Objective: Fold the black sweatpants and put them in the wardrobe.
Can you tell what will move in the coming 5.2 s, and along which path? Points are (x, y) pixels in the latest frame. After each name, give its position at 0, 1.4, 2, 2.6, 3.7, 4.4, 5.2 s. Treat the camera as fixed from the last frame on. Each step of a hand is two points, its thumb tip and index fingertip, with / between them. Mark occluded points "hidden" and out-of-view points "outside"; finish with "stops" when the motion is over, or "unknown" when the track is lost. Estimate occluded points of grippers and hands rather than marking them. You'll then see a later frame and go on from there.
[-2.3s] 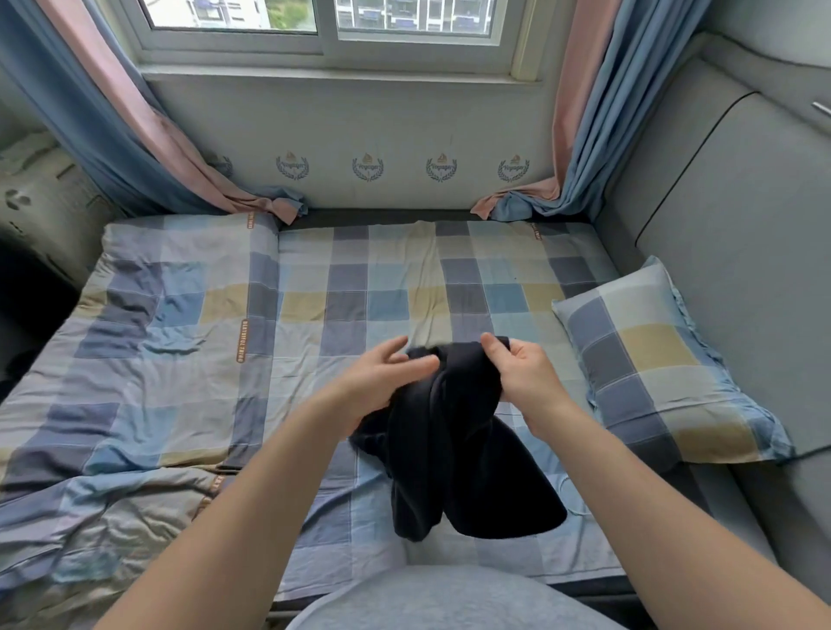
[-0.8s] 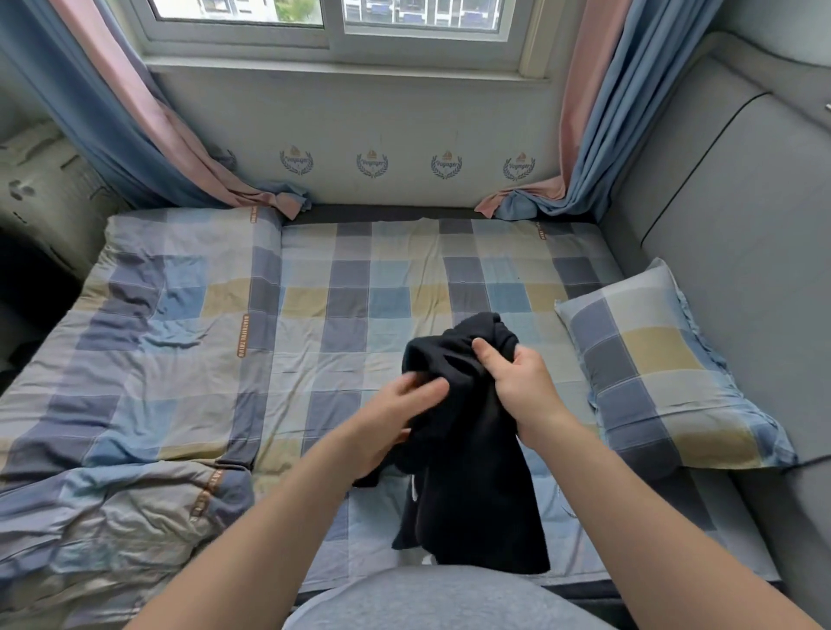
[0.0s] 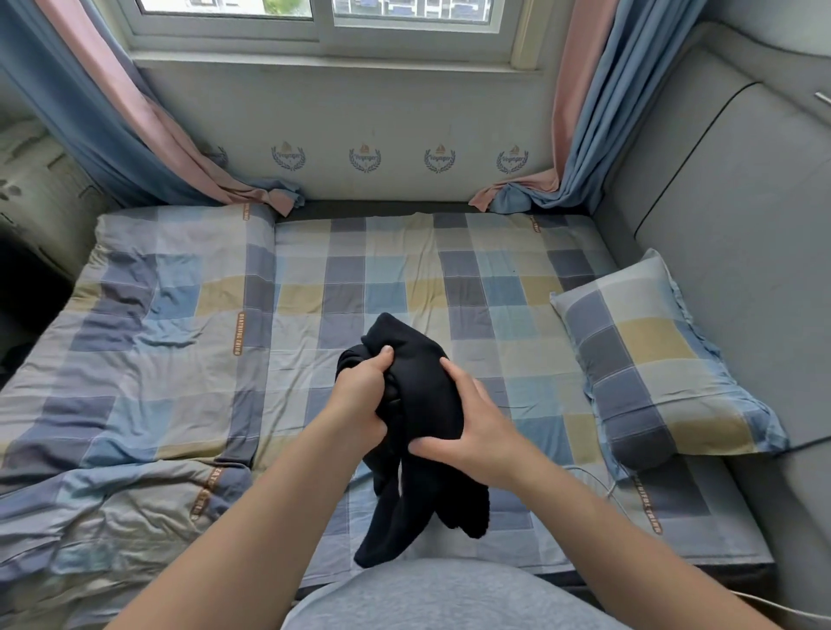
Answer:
black sweatpants: (418, 422) (407, 455) (458, 444) (432, 445) (416, 437) (403, 441) (398, 355)
left hand: (397, 344)/(404, 359) (403, 343)/(423, 359) (453, 411)/(433, 384) (381, 376)/(389, 388) (302, 412)/(318, 397) (315, 392)/(312, 387) (282, 238)/(273, 242)
right hand: (409, 443)/(433, 361) (437, 402)/(424, 393) (480, 320)/(474, 329) (502, 394)/(499, 391) (553, 377)/(532, 365) (524, 384)/(523, 372) (533, 237)/(540, 248)

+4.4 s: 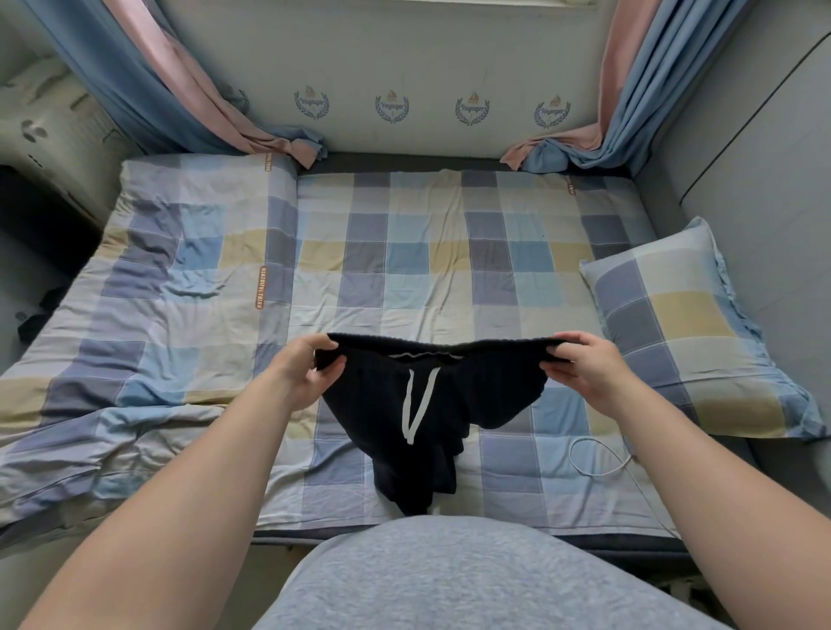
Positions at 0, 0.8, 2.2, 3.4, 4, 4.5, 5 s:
black sweatpants: (422, 403) (421, 318) outside outside hidden hidden (9, 287)
left hand: (335, 349)/(332, 343) (304, 185)/(295, 190) unknown
right hand: (551, 353)/(550, 340) (578, 193)/(586, 205) unknown

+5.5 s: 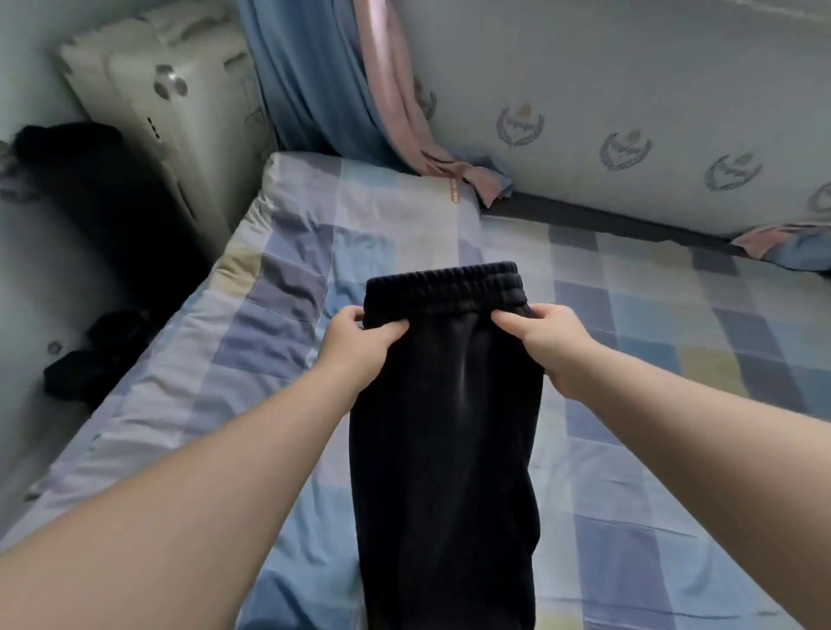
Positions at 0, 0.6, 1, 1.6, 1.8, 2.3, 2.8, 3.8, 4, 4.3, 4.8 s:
black sweatpants: (445, 461) (437, 556) (437, 556) outside outside outside outside hidden hidden hidden hidden
left hand: (406, 314)/(385, 312) (414, 563)/(387, 509) outside outside outside outside unknown
right hand: (492, 312)/(494, 320) (475, 513)/(491, 481) outside outside outside outside unknown

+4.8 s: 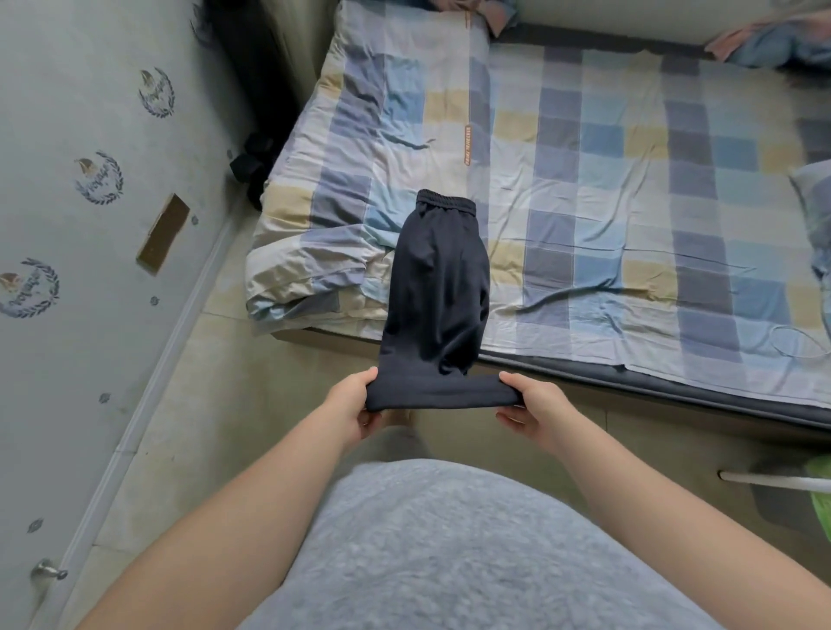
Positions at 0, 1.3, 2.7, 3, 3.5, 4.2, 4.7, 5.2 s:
black sweatpants: (436, 312) (444, 244) (440, 267) (442, 251) (443, 207) (450, 210) (444, 225) (447, 226)
left hand: (381, 373)/(383, 381) (431, 208)/(437, 224) (407, 329)/(405, 331) (409, 314)/(406, 318) (403, 228)/(401, 226) (442, 202)/(425, 180) (443, 219)/(424, 191) (436, 221)/(413, 225)
right hand: (495, 377)/(496, 382) (490, 209)/(475, 225) (459, 339)/(464, 346) (475, 320)/(476, 327) (493, 238)/(494, 234) (462, 202)/(477, 192) (452, 224)/(482, 215) (468, 234)/(471, 244)

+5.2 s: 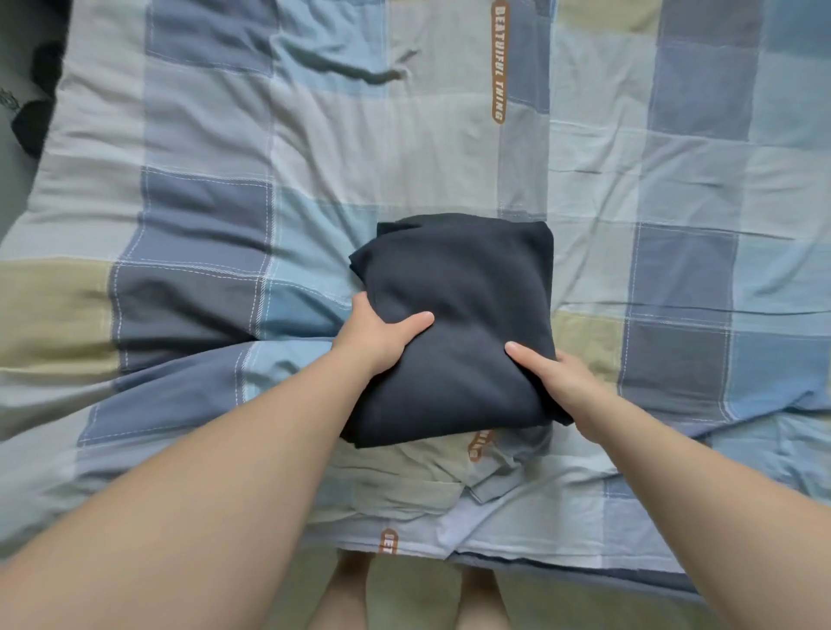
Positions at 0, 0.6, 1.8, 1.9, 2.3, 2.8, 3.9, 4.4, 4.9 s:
black sweatpants: (457, 327) outside hidden hidden hidden hidden hidden hidden hidden
left hand: (431, 313)/(378, 301) (388, 564)/(366, 606) unknown
right hand: (509, 342)/(513, 349) (511, 574)/(467, 578) unknown

